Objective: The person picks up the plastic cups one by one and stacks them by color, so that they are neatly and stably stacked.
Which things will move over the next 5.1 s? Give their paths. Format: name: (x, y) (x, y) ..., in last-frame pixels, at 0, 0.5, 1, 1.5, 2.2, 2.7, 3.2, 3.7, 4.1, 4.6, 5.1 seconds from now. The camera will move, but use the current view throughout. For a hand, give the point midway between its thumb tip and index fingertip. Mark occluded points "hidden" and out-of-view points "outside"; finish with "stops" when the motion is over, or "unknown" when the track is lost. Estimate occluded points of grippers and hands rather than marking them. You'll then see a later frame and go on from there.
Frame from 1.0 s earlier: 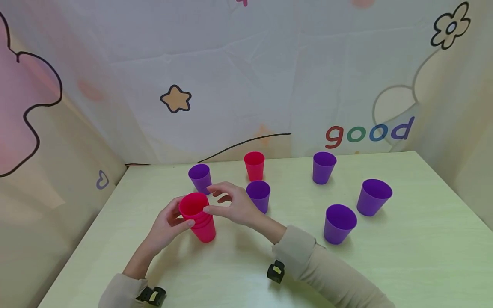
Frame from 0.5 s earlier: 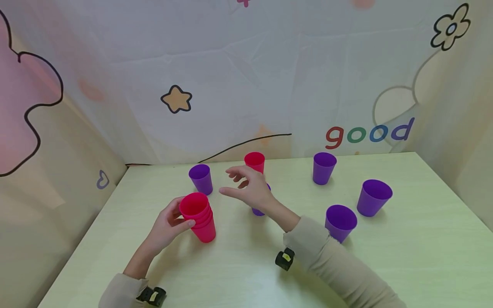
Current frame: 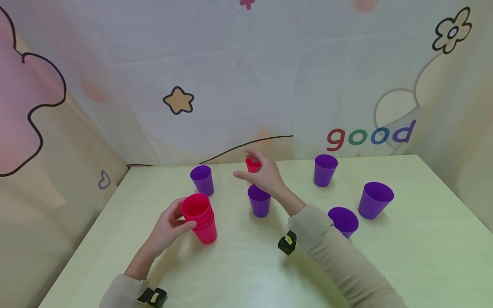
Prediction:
red plastic cup: (255, 167) (255, 167) (255, 167) (255, 168) (256, 167) (255, 165) (255, 156) (256, 153) (257, 151) (252, 155) (245, 162)
right hand: (243, 161) (252, 153) (254, 158) (255, 159) (257, 162) (255, 158) (256, 150) (257, 147) (258, 145) (253, 149) (247, 155)

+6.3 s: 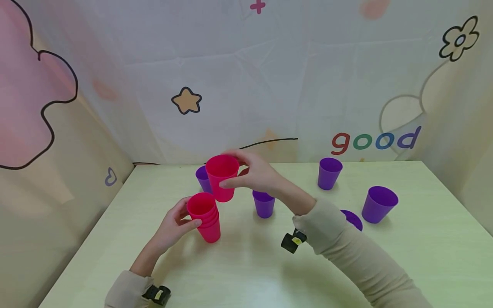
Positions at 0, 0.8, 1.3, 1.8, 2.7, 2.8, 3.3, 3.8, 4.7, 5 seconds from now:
red plastic cup: (223, 177) (205, 183) (204, 189) (205, 194) (202, 203) stops
right hand: (225, 169) (209, 176) (207, 181) (208, 186) (206, 195) (206, 197) (210, 196) (223, 194) (265, 197) (285, 200)

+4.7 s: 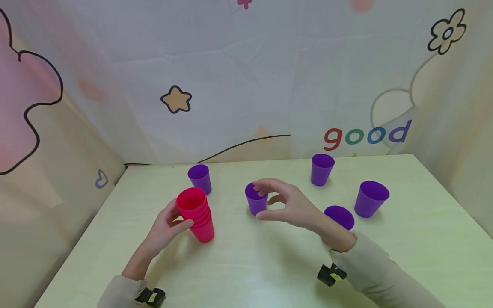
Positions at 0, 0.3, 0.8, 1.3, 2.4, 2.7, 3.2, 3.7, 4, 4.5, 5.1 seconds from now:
left hand: (199, 205) (199, 205) (199, 205) (187, 196) (239, 199) (264, 203) (291, 201) (311, 202) (323, 205) (334, 212) (334, 213)
right hand: (257, 196) (276, 198) (310, 194) (343, 187) (374, 184) (375, 186) stops

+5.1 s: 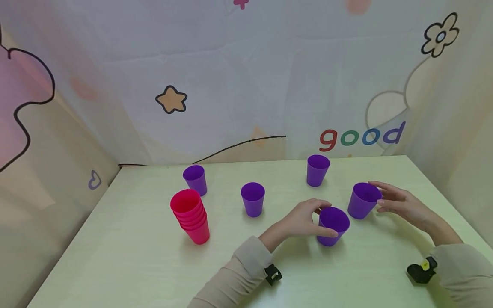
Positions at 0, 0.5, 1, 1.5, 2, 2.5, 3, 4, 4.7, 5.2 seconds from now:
purple plastic cup: (333, 226) (331, 224) (330, 204) (338, 189) (348, 182) (353, 178) (357, 182) (362, 196) stops
left hand: (330, 214) (329, 213) (327, 194) (334, 181) (344, 175) (347, 171) (353, 176) (360, 187) (354, 187) (348, 191)

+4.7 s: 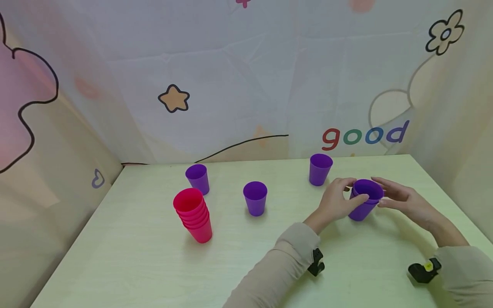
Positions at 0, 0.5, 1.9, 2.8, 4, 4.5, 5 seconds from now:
purple plastic cup: (256, 198) (256, 198) (256, 198) (256, 198) (261, 197) (274, 191) (284, 188)
left hand: (357, 186) (351, 191) (295, 205) (255, 188) (262, 187) (274, 182) (284, 178)

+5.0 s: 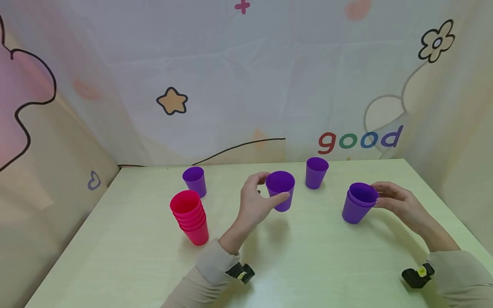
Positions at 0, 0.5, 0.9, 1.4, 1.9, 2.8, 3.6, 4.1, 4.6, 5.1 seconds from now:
purple plastic cup: (280, 191) (299, 186) (316, 183) (336, 173) (349, 170) (358, 177) (363, 185) (363, 192) stops
left hand: (280, 181) (298, 176) (312, 172) (331, 164) (341, 161) (352, 169) (357, 179) (356, 186) (350, 184) (335, 181)

